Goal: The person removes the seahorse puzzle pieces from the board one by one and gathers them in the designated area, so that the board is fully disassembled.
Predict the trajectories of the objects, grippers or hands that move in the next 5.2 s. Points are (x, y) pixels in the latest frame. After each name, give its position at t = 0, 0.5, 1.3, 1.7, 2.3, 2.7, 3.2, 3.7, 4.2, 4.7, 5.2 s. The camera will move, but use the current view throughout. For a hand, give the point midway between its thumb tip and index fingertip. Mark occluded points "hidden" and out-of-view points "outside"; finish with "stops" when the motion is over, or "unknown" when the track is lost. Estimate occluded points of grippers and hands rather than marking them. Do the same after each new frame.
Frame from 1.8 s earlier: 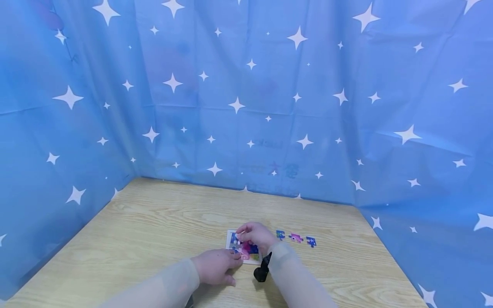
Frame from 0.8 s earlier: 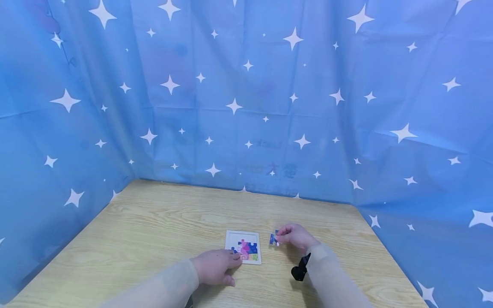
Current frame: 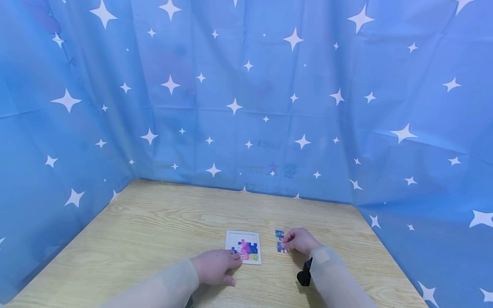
bright pink puzzle piece: (244, 247) (244, 247) (244, 247) (244, 248) (243, 247) (244, 247) (244, 247) (243, 245) (243, 245) (244, 244) (254, 239)
right hand: (290, 246) (286, 242) (248, 241) (248, 243) (248, 244) (249, 244) (249, 244) (248, 243) (248, 241) (249, 237) (259, 233)

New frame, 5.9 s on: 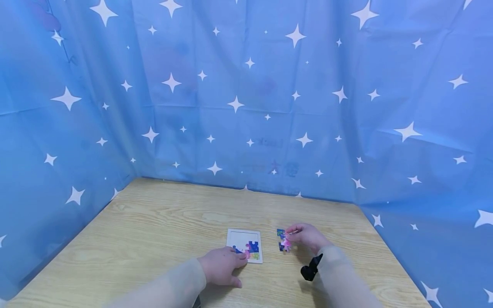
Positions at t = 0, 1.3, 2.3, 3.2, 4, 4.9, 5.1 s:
bright pink puzzle piece: (287, 242) (300, 249) stops
right hand: (292, 236) (306, 246) (286, 237) (256, 245) stops

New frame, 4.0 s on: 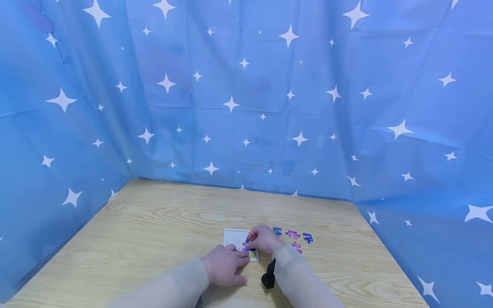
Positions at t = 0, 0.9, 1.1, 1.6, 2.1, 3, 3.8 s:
dark blue and purple puzzle piece: (249, 245) (249, 245) (248, 245) (249, 243) (269, 240) (311, 247) (311, 250)
right hand: (253, 245) (254, 242) (254, 242) (255, 238) (275, 236) (317, 246) (319, 248)

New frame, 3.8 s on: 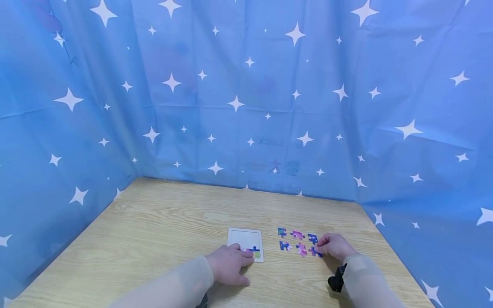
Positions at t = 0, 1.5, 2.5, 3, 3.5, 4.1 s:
left hand: (260, 273) (259, 273) (241, 274) (240, 274) (240, 274) (235, 274)
right hand: (324, 249) (260, 246) (259, 245) (252, 241) (240, 249) (240, 250)

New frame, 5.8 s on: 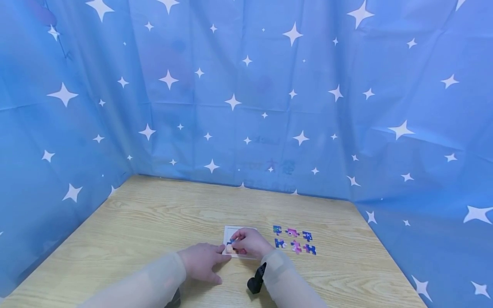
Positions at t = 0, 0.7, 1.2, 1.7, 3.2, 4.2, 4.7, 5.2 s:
peach and blue corner puzzle piece: (230, 246) (230, 247) (230, 247) (231, 247) (281, 258) stops
right hand: (237, 244) (237, 244) (236, 243) (238, 241) (288, 253) (280, 245) (254, 241) (245, 249)

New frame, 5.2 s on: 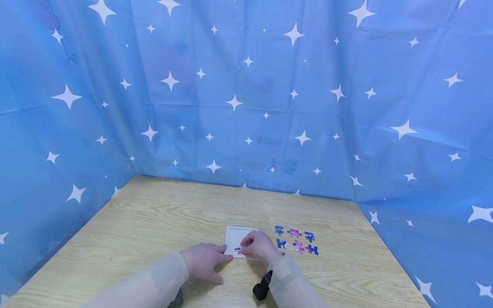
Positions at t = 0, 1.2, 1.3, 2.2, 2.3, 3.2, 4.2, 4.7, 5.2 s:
pink and peach puzzle piece with blue tab: (240, 251) (240, 250) (240, 250) (239, 250) (239, 250) (240, 251) (241, 250) (249, 250) (274, 250)
left hand: (235, 271) (245, 272) stops
right hand: (247, 250) (247, 252) (247, 251) (247, 250) (247, 249) (247, 247) (248, 247) (256, 247) (280, 248)

